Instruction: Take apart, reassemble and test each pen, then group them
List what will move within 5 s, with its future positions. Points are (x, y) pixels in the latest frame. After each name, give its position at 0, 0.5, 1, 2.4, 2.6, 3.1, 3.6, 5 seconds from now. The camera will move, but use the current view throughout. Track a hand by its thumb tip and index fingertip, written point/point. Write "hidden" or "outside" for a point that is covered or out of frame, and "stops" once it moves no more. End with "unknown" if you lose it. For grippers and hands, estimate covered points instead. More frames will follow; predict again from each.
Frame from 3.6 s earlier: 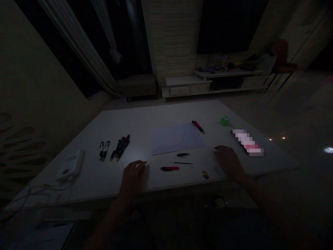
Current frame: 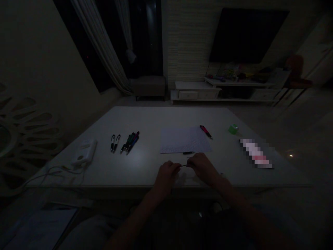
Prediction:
thin ink refill of the red pen: (184, 165) (181, 170) hidden (179, 157) (179, 157) (179, 157) (177, 156) (180, 160)
left hand: (178, 169)/(181, 167) (176, 177)/(179, 170) (177, 176)/(180, 174) (176, 162)/(179, 165) (177, 163)/(179, 166) (177, 163)/(179, 165) (175, 162)/(178, 165) (175, 166)/(177, 168)
right hand: (188, 165)/(188, 166) (181, 174)/(181, 170) (182, 171)/(181, 167) (183, 150)/(185, 151) (184, 149)/(186, 150) (185, 148)/(187, 150) (182, 155)/(181, 152) (186, 157)/(186, 157)

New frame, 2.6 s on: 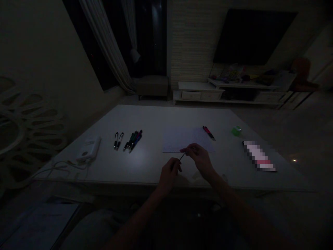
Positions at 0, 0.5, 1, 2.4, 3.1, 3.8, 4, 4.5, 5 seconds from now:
red pen barrel: (174, 165) (174, 165) (173, 164) (174, 166) (182, 163) (184, 156) (185, 159) (187, 159) (184, 161)
black grip section of the red pen: hidden hidden (187, 154) (191, 156) (189, 160) (191, 151) (193, 155) (195, 156) (189, 156)
left hand: (179, 162)/(181, 165) (179, 162)/(181, 165) (178, 161)/(180, 165) (177, 165)/(179, 167) (184, 165)/(186, 163) (186, 157)/(188, 159) (189, 158)/(191, 160) (190, 160)/(192, 163) (189, 161)/(190, 165)
right hand: (187, 149)/(189, 150) (188, 148)/(190, 149) (184, 154)/(183, 152) (189, 157)/(188, 156) (189, 158)/(190, 160) (189, 148)/(188, 150) (191, 150)/(191, 153) (191, 154)/(190, 155) (187, 156)/(188, 157)

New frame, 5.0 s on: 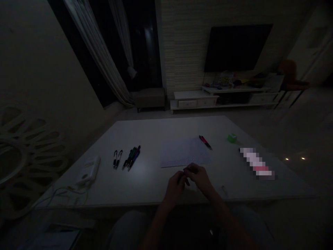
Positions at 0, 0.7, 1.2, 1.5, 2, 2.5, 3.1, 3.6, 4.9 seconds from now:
red pen barrel: (182, 176) (183, 172) (182, 172) (183, 173) (183, 171) (185, 176) (184, 174) (185, 173) (212, 163)
black grip section of the red pen: (186, 172) (186, 167) (185, 167) (186, 168) (185, 167) (185, 168) (185, 167) (186, 167) (201, 172)
left hand: (187, 176)/(189, 179) (186, 172)/(189, 177) (185, 171)/(187, 179) (185, 172)/(188, 178) (186, 171)/(188, 176) (187, 172)/(188, 178) (186, 172)/(188, 179) (187, 173)/(188, 178) (177, 175)/(179, 176)
right hand: (184, 171)/(186, 172) (185, 169)/(184, 166) (184, 169)/(182, 168) (183, 169)/(183, 170) (185, 166)/(183, 166) (185, 166)/(182, 165) (184, 168)/(182, 166) (185, 166)/(182, 165) (216, 157)/(215, 160)

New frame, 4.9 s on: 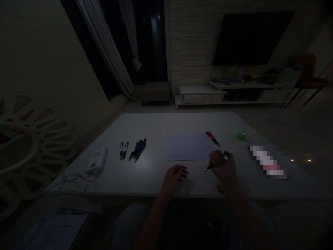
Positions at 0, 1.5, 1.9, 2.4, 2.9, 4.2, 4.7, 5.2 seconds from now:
red pen barrel: (220, 158) (189, 149) (189, 149) (197, 141) (223, 138) (215, 137) stops
black grip section of the red pen: (209, 167) (180, 152) (180, 153) (194, 149) hidden hidden hidden hidden
clear pen barrel with black clip: (125, 150) (125, 150) (125, 150) (125, 150) (125, 150) (125, 150) (149, 149) (173, 147)
black grip section of the clear pen: (124, 156) (124, 156) (124, 156) (124, 156) (124, 156) (124, 156) (148, 156) (173, 156)
left hand: (183, 169)/(186, 170) (185, 173)/(184, 165) (185, 173)/(184, 164) (184, 173)/(185, 165) (183, 172)/(183, 165) (168, 161)/(169, 157) unknown
right hand: (225, 152)/(223, 156) (180, 150)/(179, 153) (179, 151)/(179, 154) (193, 146)/(196, 138) (220, 143)/(221, 135) (216, 141)/(219, 138) (215, 149)/(213, 147) (207, 152)/(204, 151)

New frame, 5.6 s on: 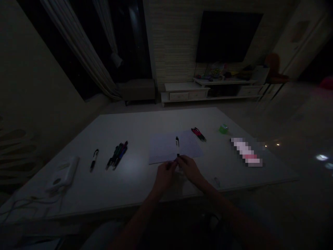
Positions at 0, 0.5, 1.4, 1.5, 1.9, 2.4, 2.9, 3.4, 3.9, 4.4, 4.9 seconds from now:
clear pen barrel with black clip: (177, 146) (174, 163) (169, 163) (170, 163) (169, 163) (169, 163) (167, 164) (165, 163) (164, 164) (162, 165) (161, 167)
black grip section of the clear pen: (178, 156) (180, 162) (176, 162) (177, 162) (176, 161) (176, 162) (176, 162) (177, 160) (178, 161) (182, 163) (182, 166)
left hand: (175, 161)/(176, 163) (172, 165)/(173, 163) (167, 168)/(167, 166) (167, 168)/(167, 166) (167, 168)/(167, 166) (167, 168)/(167, 166) (167, 168)/(167, 167) (165, 167)/(167, 164) (164, 167)/(166, 166) (162, 170)/(163, 169) (160, 172)/(163, 171)
right hand: (177, 158)/(176, 162) (182, 157)/(183, 170) (179, 160)/(180, 163) (179, 159)/(180, 164) (179, 161)/(180, 163) (179, 161)/(179, 163) (178, 161)/(178, 162) (180, 162)/(179, 160) (181, 162)/(180, 160) (183, 164)/(182, 161) (184, 168)/(184, 168)

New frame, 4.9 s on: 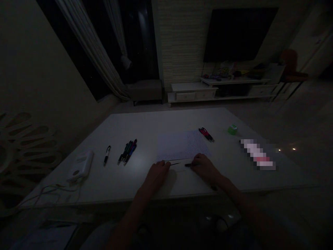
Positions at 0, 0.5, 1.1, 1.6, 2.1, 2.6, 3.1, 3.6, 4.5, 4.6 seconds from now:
clear pen barrel with black clip: (169, 165) (179, 172) (175, 170) (172, 169) (172, 169) (172, 169) (175, 169) (176, 169) (182, 171) (182, 172)
thin ink refill of the clear pen: (175, 164) (184, 172) (190, 167) (191, 166) (191, 166) (191, 166) (185, 165) (186, 167) (190, 168) (190, 169)
left hand: (168, 169)/(170, 168) (176, 176)/(178, 175) (179, 174)/(180, 173) (169, 167)/(172, 163) (147, 168)/(150, 168) (163, 172)/(166, 166) (176, 173)/(178, 170) (180, 170)/(180, 170) (186, 171)/(186, 170) (186, 173)/(186, 171)
right hand: (192, 167)/(192, 166) (189, 172)/(188, 170) (198, 168)/(197, 168) (208, 163)/(206, 162) unknown

